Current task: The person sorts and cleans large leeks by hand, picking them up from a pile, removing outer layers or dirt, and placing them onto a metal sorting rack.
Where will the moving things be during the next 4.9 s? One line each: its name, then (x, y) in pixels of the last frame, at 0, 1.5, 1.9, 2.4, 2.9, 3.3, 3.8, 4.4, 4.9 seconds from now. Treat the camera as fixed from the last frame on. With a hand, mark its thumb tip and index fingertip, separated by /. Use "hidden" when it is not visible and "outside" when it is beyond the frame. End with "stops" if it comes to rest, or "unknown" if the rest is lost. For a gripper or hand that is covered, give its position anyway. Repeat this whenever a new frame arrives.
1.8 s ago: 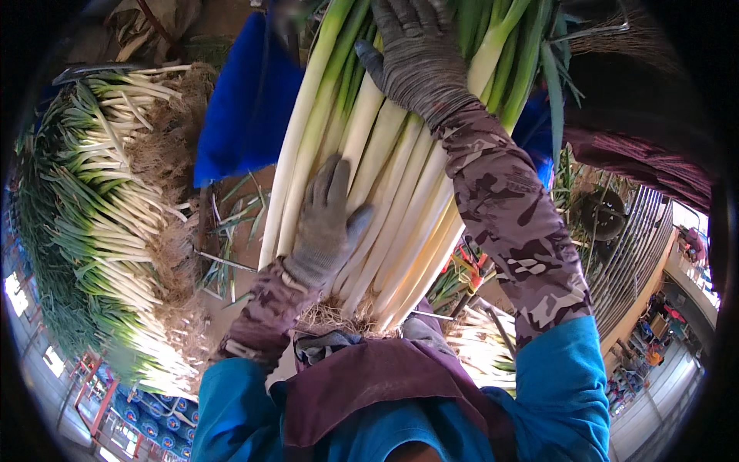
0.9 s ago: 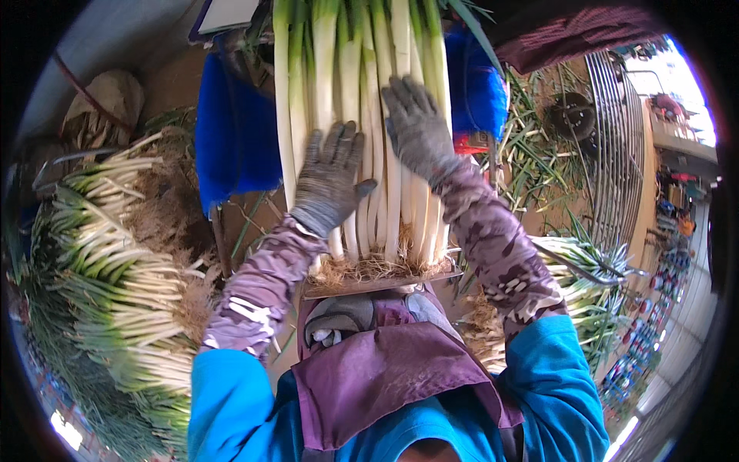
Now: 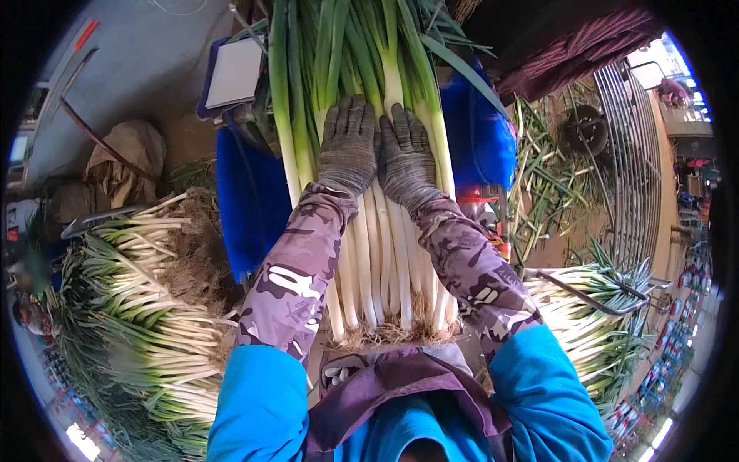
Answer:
first bunch of leeks: (358, 133) (354, 153) (337, 158) (333, 152) (322, 151) hidden hidden hidden hidden
left hand: (380, 138)/(367, 108) (349, 275)/(329, 256) (349, 282)/(328, 257) (347, 196)/(341, 155) (329, 100)/(338, 76) (391, 93)/(403, 62) (379, 77)/(385, 51) (511, 263)/(519, 253) (539, 349)/(544, 330)
right hand: (384, 150)/(388, 119) (340, 150)/(358, 114) (337, 247)/(356, 203) (358, 309)/(364, 269) (353, 325)/(354, 289) (377, 194)/(395, 160) (396, 221)/(409, 194) (533, 381)/(532, 377) (540, 360)/(539, 359)

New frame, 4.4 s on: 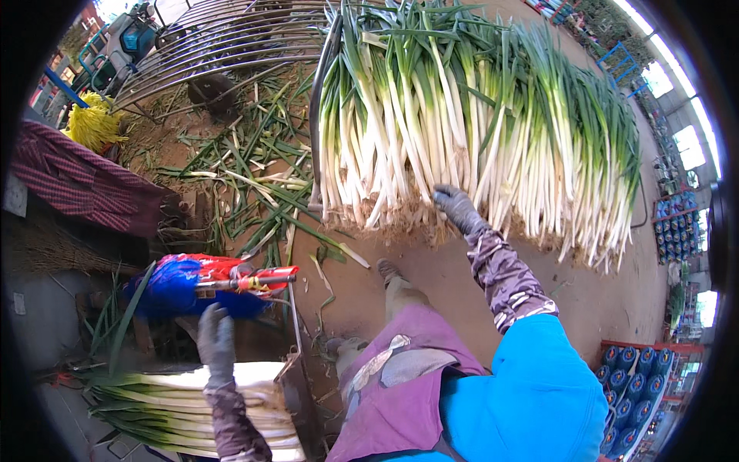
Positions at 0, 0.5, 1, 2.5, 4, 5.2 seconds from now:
second bunch of leeks: (387, 121) (389, 122) (379, 121) (398, 122) (187, 409) (199, 411)
left hand: (227, 321)/(219, 308) (393, 184)/(371, 176) (390, 175)/(370, 158) (438, 201)/(404, 170) (272, 424)/(266, 428) (262, 434)/(250, 434)
right hand: (432, 195)/(433, 189) (410, 178)/(417, 171) (396, 168)/(396, 168) (413, 111)/(383, 121) (240, 432)/(241, 417) (267, 426)/(259, 407)

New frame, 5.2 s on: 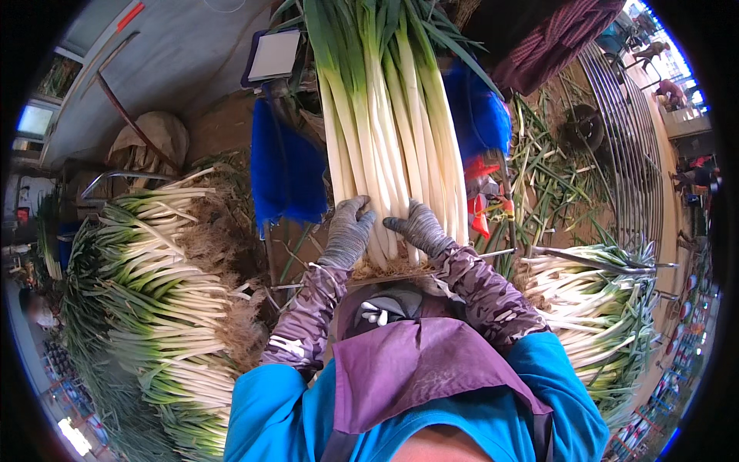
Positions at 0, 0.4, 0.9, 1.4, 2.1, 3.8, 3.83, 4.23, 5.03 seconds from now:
second bunch of leeks: (369, 127) (370, 122) (372, 123) (386, 111) (386, 111) hidden hidden hidden hidden
left hand: (371, 216)/(362, 197) (369, 195)/(351, 182) (380, 222)/(356, 192) (379, 143)/(377, 109) (359, 109)/(359, 85) (546, 355)/(552, 339) (549, 355)/(556, 338) (555, 361)/(560, 343) (567, 358)/(567, 344)
right hand: (385, 224)/(399, 212) (377, 219)/(382, 214) (394, 227)/(403, 220) (392, 252)/(395, 248) (517, 291)/(517, 288) (566, 350)/(566, 348) (570, 348)/(569, 346) (579, 351)/(574, 349) (578, 354)/(572, 348)

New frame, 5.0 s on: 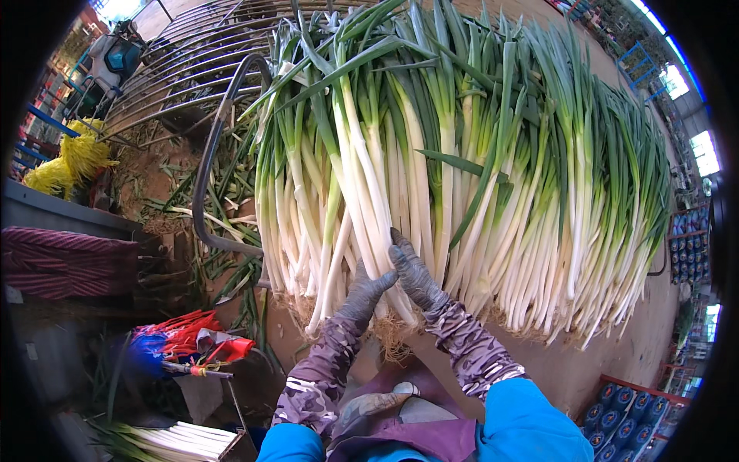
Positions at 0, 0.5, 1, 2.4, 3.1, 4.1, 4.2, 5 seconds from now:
third bunch of leeks: (359, 173) (359, 173) (350, 197) (357, 221) (351, 227) (321, 264) (304, 277) outside
left hand: (393, 273)/(379, 252) (384, 283)/(368, 256) (404, 338)/(374, 302) (366, 330)/(364, 306) (348, 321)/(349, 310) (357, 362)/(330, 317) (351, 367)/(323, 321) outside/(230, 458)
right hand: (390, 248)/(391, 233) (386, 220)/(380, 214) (375, 272)/(394, 242) (376, 306)/(369, 292) (389, 286)/(392, 271) (352, 311)/(348, 312) (344, 320)/(338, 318) (221, 423)/(218, 409)

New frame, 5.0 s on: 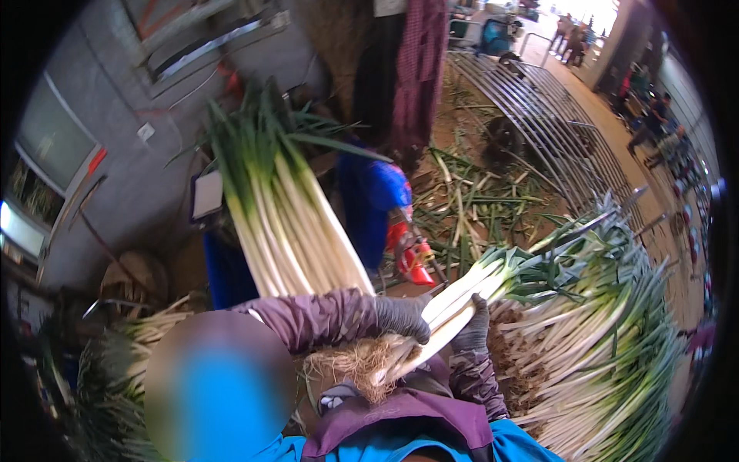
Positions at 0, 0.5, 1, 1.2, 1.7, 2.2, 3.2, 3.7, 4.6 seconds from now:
third bunch of leeks: (468, 291) (329, 156) (252, 154) (278, 204) (282, 209) (275, 203) (290, 197) (299, 212) (292, 209)
left hand: (427, 348)/(443, 316) (300, 210)/(304, 173) (286, 220)/(265, 210) (323, 289)/(301, 276) (304, 274)/(299, 273) (307, 274)/(285, 271) (297, 155)/(270, 138) (307, 165)/(281, 143) (317, 224)/(299, 204)
right hand: (477, 295)/(460, 286) (347, 146)/(334, 151) (277, 192)/(259, 173) (323, 248)/(315, 253) (333, 261)/(352, 260) (328, 265)/(345, 263) (317, 261)/(316, 230) (331, 275)/(329, 244) (346, 302)/(340, 270)

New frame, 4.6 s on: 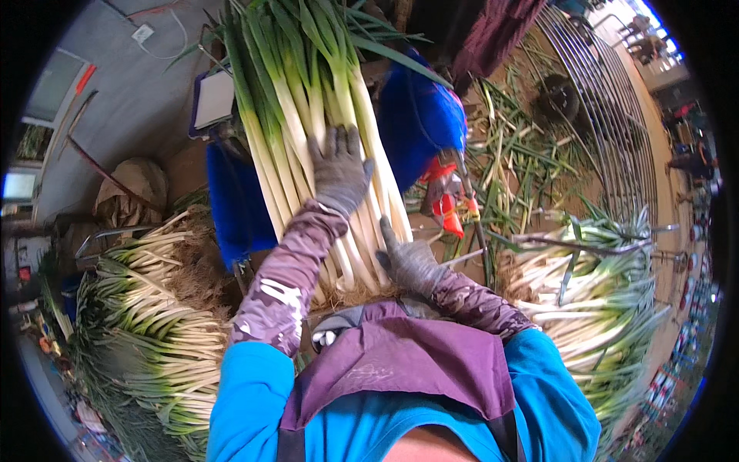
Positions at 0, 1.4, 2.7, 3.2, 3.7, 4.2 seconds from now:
left hand: (369, 158)/(350, 128) (369, 262)/(357, 245) (361, 241)/(334, 221) (358, 236)/(334, 207) (379, 234)/(358, 206) (382, 244)/(384, 213)
right hand: (385, 258)/(386, 218) (337, 148)/(327, 121) (337, 170)/(327, 140) (365, 215)/(353, 203) (283, 130)/(279, 92) (316, 77)/(328, 48)

